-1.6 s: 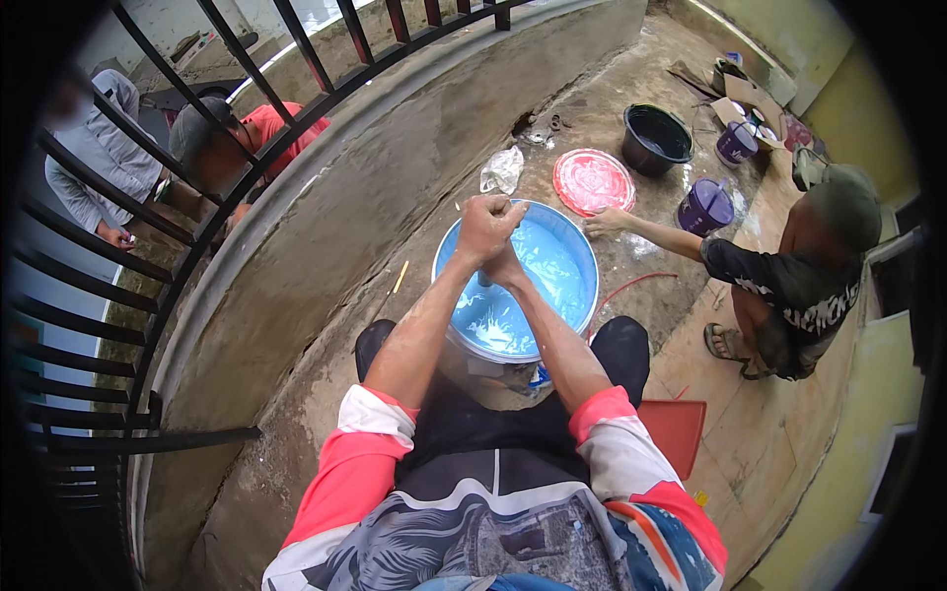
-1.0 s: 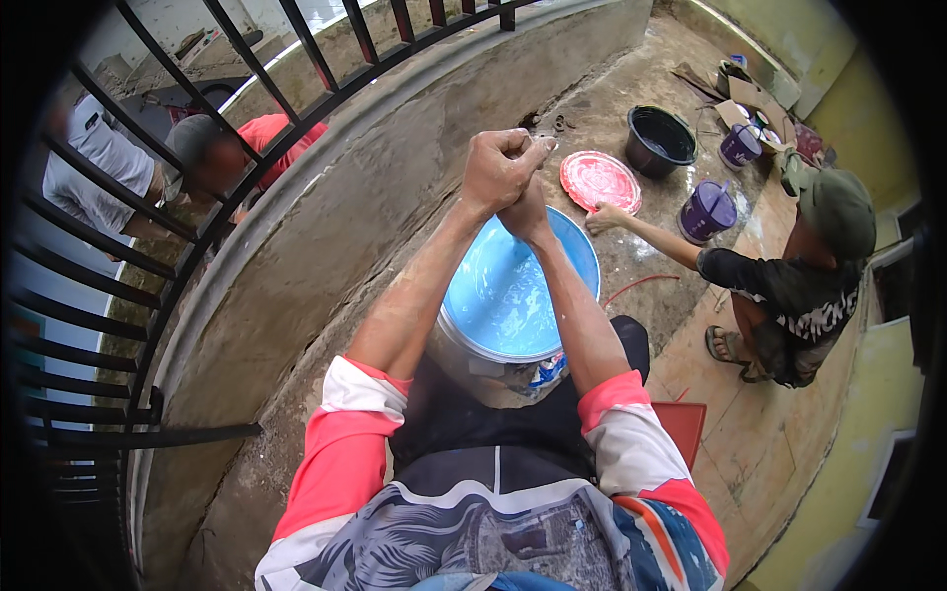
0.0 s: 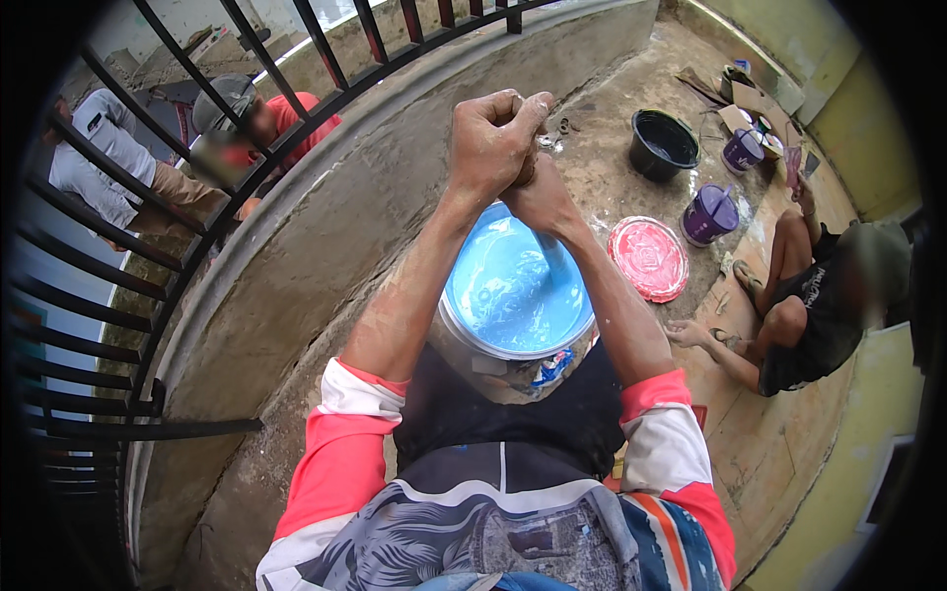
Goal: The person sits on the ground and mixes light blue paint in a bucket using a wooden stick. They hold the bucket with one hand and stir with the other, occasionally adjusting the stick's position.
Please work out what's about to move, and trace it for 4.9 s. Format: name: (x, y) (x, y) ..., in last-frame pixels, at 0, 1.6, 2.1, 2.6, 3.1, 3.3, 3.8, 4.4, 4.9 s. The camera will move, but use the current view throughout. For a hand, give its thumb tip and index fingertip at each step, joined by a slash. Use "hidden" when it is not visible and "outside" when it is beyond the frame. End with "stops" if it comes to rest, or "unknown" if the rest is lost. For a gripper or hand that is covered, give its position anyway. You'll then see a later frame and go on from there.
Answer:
wooden stirring stick: (545, 241) (527, 281) (503, 254) (518, 275) (490, 255) (474, 235) (514, 237) (528, 252) (506, 283)
left hand: (546, 103)/(532, 137) (548, 221)/(535, 239) (595, 128)/(565, 153) (540, 215)/(526, 231) (555, 115)/(532, 144) (559, 102)/(533, 125) (536, 217)/(524, 236) (563, 200)/(544, 215) (552, 202)/(534, 221)
right hand: (494, 184)/(493, 171) (506, 256)/(507, 239) (491, 185)/(492, 167) (495, 248)/(498, 230) (476, 179)/(471, 182) (463, 166)/(466, 155) (500, 259)/(502, 236) (489, 235)/(494, 217) (491, 244)/(495, 232)

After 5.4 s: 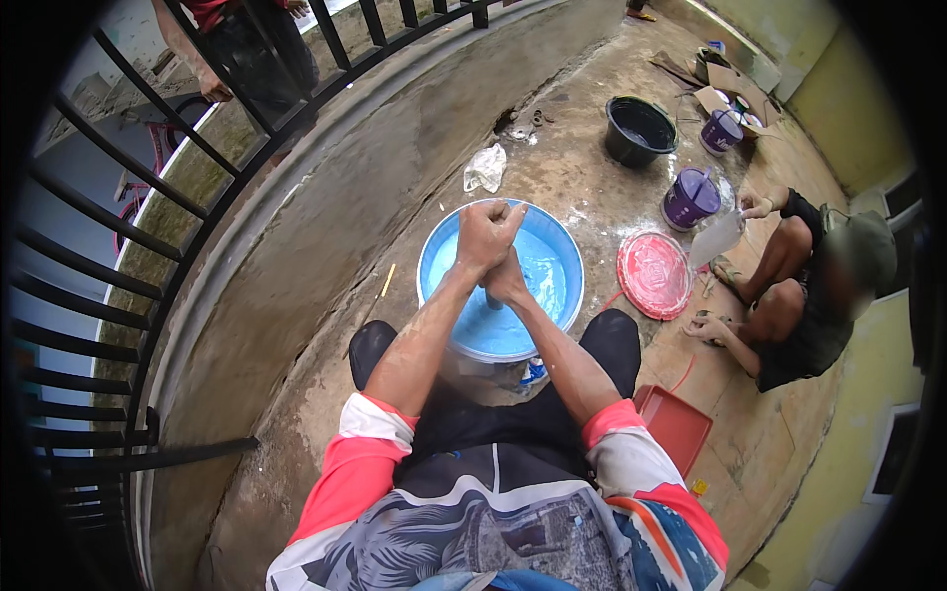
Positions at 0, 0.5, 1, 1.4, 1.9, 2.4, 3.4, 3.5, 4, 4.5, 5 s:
wooden stirring stick: (494, 298) (488, 244) (457, 301) (459, 253) (490, 292) (476, 271) (471, 295) (469, 291) (495, 296) (471, 286) (485, 268)
left hand: (521, 209)/(506, 230) (512, 221)/(505, 244) (479, 219)/(464, 238) (479, 229)/(473, 245) (531, 221)/(513, 234) (492, 212)/(484, 235) (497, 216)/(481, 234) (499, 221)/(482, 236) (504, 231)/(507, 256) (502, 214)/(492, 234) (494, 225)/(491, 250)
right hand: (472, 254)/(472, 246) (478, 261)/(476, 242) (438, 266)/(437, 254) (452, 267)/(449, 250) (471, 263)/(479, 234) (462, 265)/(462, 256) (448, 262)/(452, 240) (446, 259)/(452, 235) (480, 273)/(482, 261) (448, 259)/(456, 234) (470, 272)/(472, 265)

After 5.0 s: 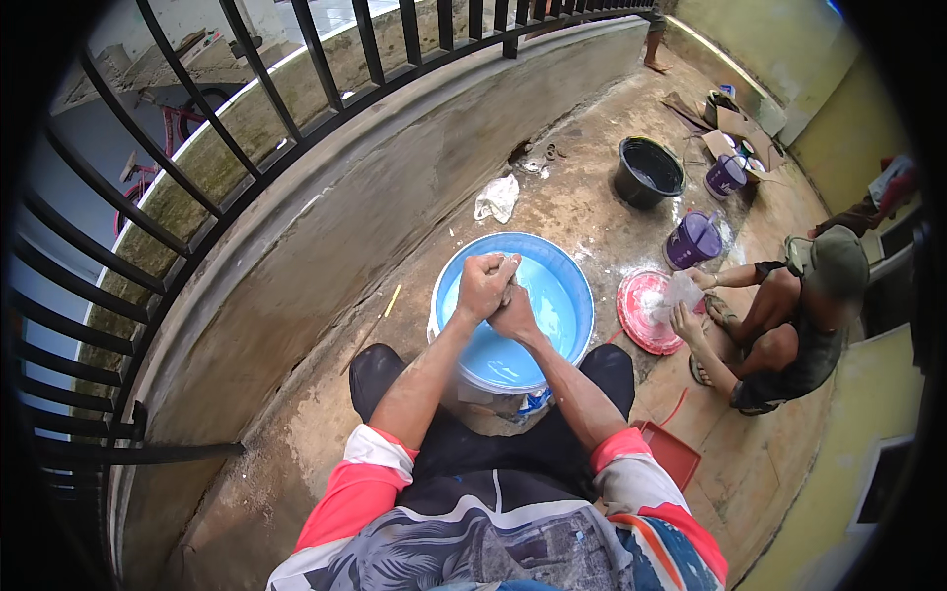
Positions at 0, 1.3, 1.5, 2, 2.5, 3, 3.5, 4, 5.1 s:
wooden stirring stick: (502, 300) (502, 305) (495, 296) (497, 315) (505, 305) (524, 295) (515, 324) (506, 288) (512, 302)
left hand: (517, 260)/(511, 284) (532, 263)/(515, 279) (518, 276)/(510, 292) (519, 258)/(510, 284) (519, 268)/(512, 284) (550, 277)/(536, 291) (556, 265)/(531, 278) (527, 268)/(516, 289) (537, 254)/(524, 275)
right hand: (484, 302)/(486, 296) (481, 288)/(485, 281) (475, 300)/(477, 292) (516, 335)/(528, 305) (501, 364)/(548, 346) (496, 294)/(504, 278) (483, 295)/(490, 276) (488, 303)/(487, 286) (490, 297)/(492, 287)

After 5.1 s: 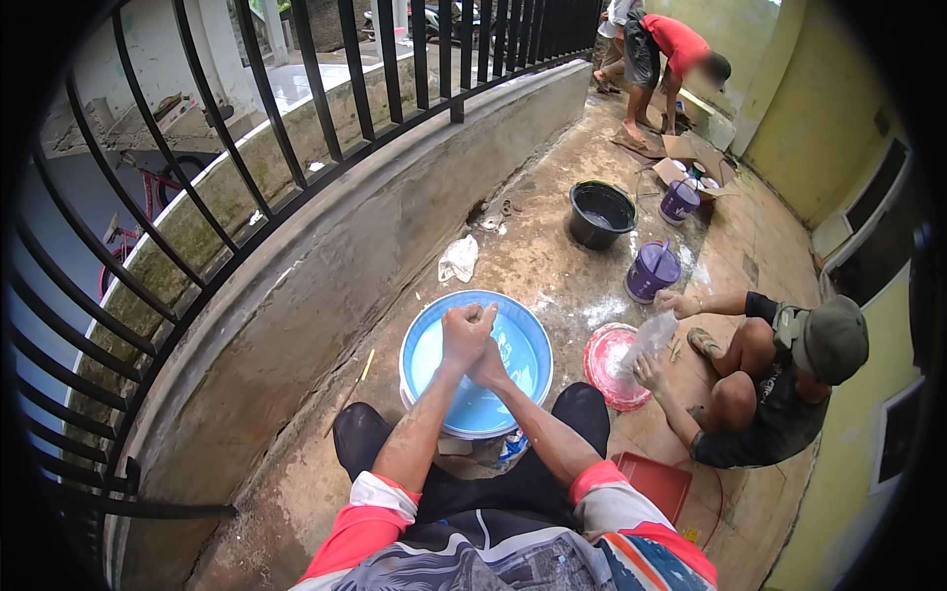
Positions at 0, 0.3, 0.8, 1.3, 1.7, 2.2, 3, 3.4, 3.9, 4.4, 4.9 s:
wooden stirring stick: (475, 355) (456, 356) (472, 365) (445, 349) (468, 359) (451, 355) (451, 352) (455, 374) (460, 364) (455, 338) (453, 375)
left hand: (492, 307)/(482, 328) (474, 307)/(460, 325) (493, 320)/(484, 340) (462, 325)/(460, 345) (488, 314)/(475, 335) (465, 331)/(465, 351) (469, 323)/(469, 346) (482, 319)/(467, 335) (476, 321)/(470, 342) (474, 318)/(462, 334) (477, 317)/(464, 335)
right hand: (455, 352)/(457, 343) (432, 345)/(434, 334) (458, 359)/(460, 348) (436, 357)/(435, 345) (448, 355)/(451, 348) (446, 364)/(446, 351) (443, 364)/(444, 349) (432, 353)/(439, 340) (446, 361)/(447, 352) (435, 348)/(438, 334) (435, 355)/(439, 346)

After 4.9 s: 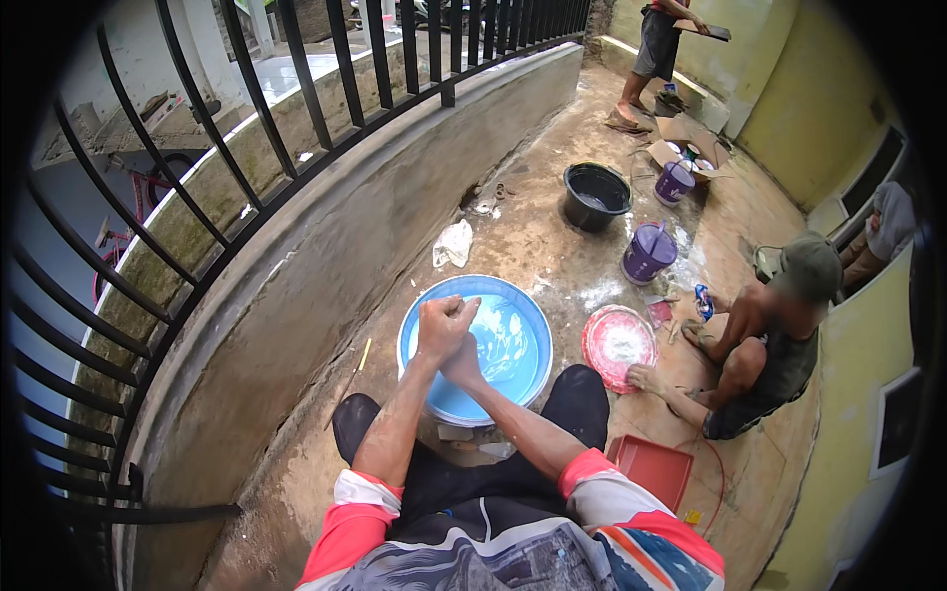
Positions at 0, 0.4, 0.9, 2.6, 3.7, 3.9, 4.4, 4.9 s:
wooden stirring stick: (451, 362) (450, 342) (451, 355) (479, 351) (451, 353) (445, 332) (456, 361) (458, 323)
left hand: (473, 303)/(460, 321) (465, 318)/(466, 336) (475, 297)/(459, 315) (493, 292)/(481, 315) (474, 287)/(459, 309) (461, 309)/(451, 328) (468, 261)/(454, 287) (472, 280)/(469, 302)
right hand: (432, 343)/(436, 334) (441, 352)/(441, 339) (423, 337)/(435, 316) (459, 335)/(459, 330) (422, 329)/(430, 315) (423, 343)/(422, 326) (427, 317)/(426, 309) (445, 322)/(443, 305)

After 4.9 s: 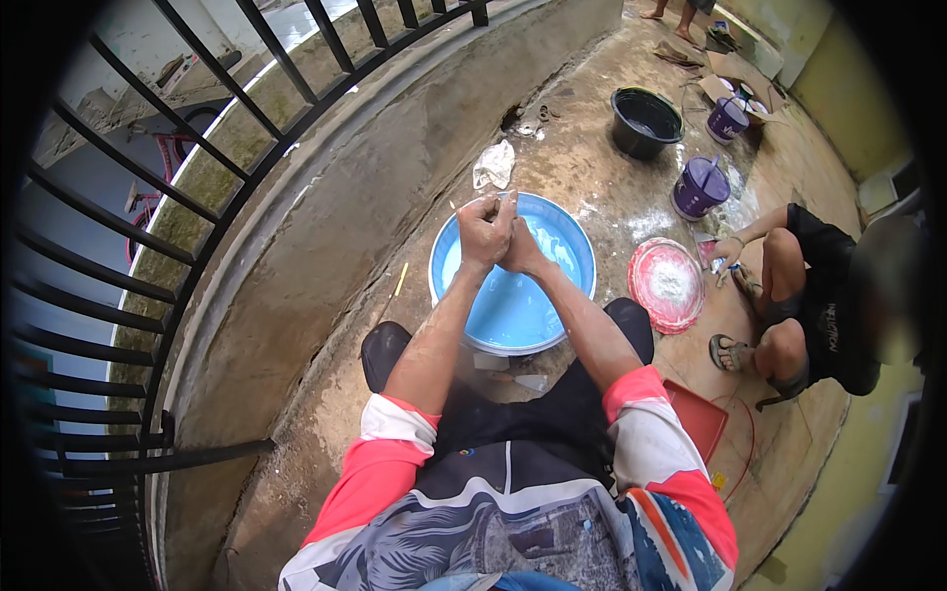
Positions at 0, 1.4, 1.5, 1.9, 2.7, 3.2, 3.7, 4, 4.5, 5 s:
wooden stirring stick: (496, 244) (482, 270) (477, 257) (493, 249) (486, 245) (492, 278) (511, 246) (488, 278) (512, 246) (516, 266)
left hand: (511, 196)/(507, 220) (535, 143)/(514, 169) (540, 123)/(519, 150) (520, 187)/(504, 203) (535, 133)/(519, 157) (502, 184)/(495, 203) (558, 171)/(531, 185) (512, 196)/(502, 215) (523, 103)/(508, 139) (535, 198)/(523, 220)
right hand: (483, 243)/(481, 225) (456, 209)/(466, 181) (450, 191)/(464, 160) (461, 223)/(472, 205) (461, 178)/(472, 158) (466, 242)/(465, 232) (471, 216)/(492, 181) (469, 242)/(470, 224) (470, 184)/(473, 158) (495, 242)/(496, 228)

